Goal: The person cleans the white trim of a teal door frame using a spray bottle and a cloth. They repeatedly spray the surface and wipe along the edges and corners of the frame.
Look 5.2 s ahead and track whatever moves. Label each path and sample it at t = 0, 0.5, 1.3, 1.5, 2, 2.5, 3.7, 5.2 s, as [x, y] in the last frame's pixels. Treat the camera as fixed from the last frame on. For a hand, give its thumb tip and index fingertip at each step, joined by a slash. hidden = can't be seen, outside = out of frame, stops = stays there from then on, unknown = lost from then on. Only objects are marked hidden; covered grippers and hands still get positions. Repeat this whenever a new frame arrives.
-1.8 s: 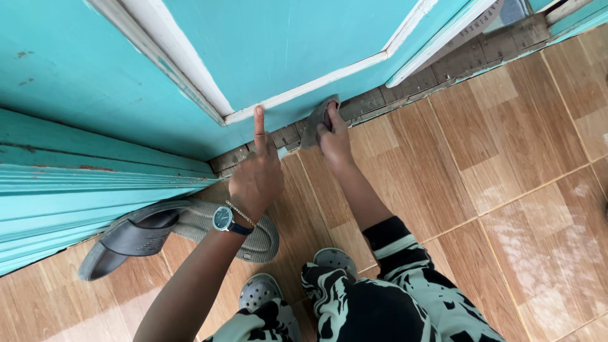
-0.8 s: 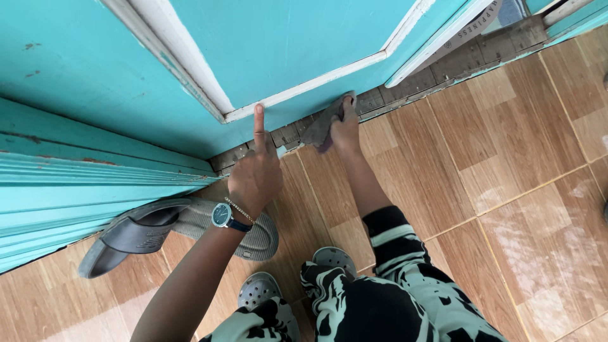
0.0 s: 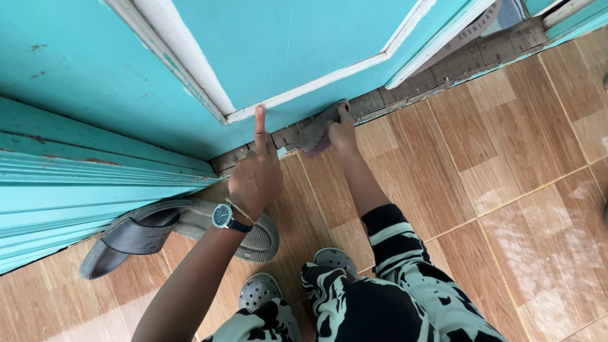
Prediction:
gray and purple cloth: [318, 129] [320, 123] [337, 115] [324, 117] [327, 116] [334, 110] [339, 101] [357, 87]
left hand: [266, 160]/[259, 137] [267, 159]/[261, 139] [267, 159]/[260, 138] [266, 160]/[260, 137] [266, 159]/[259, 135] [267, 159]/[259, 140] [267, 162]/[260, 143] [261, 160]/[256, 122]
right hand: [326, 122]/[335, 101] [326, 125]/[337, 103] [333, 115]/[346, 92] [331, 117]/[342, 93] [335, 113]/[348, 89] [335, 110]/[348, 83] [343, 107]/[357, 77] [365, 81]/[373, 71]

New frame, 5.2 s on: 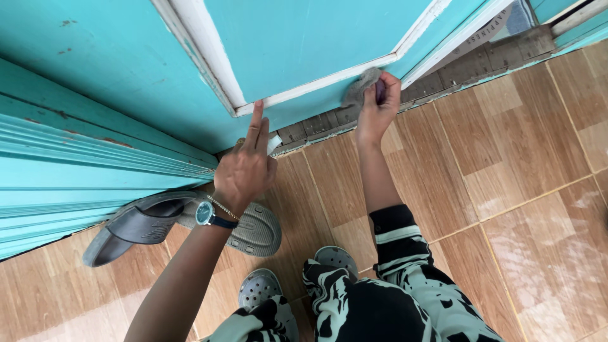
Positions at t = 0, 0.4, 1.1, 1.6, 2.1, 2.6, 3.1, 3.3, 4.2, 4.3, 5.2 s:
gray and purple cloth: [362, 89] [347, 94] [331, 100] [324, 102] [332, 106] [341, 104] [336, 104] [335, 106] [339, 112] [331, 111] [322, 110]
right hand: [370, 84]/[378, 75] [341, 91]/[354, 81] [326, 97]/[331, 89] [328, 95]/[330, 92] [345, 85]/[353, 85] [349, 85]/[355, 86] [332, 96]/[336, 98] [342, 92]/[347, 95] [347, 95]/[351, 97] [335, 101]/[339, 102] [330, 98]/[335, 98]

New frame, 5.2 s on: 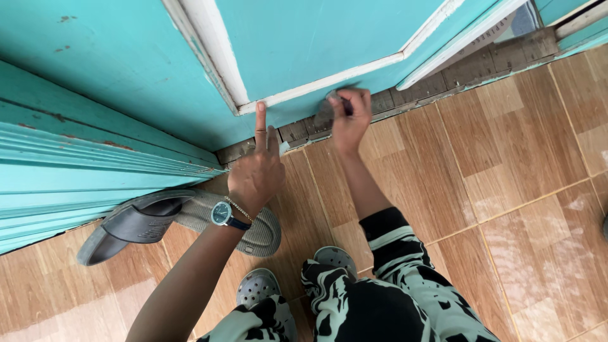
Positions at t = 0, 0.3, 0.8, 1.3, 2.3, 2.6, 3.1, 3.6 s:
gray and purple cloth: [329, 107] [340, 103] [332, 105] [345, 106] [338, 113] [347, 112] [335, 129] [327, 122]
right hand: [338, 95]/[343, 95] [341, 90]/[347, 90] [334, 98]/[341, 95] [347, 95]/[354, 94] [341, 104]/[348, 104] [354, 99]/[360, 101] [347, 111]/[356, 103] [330, 109]/[338, 103]

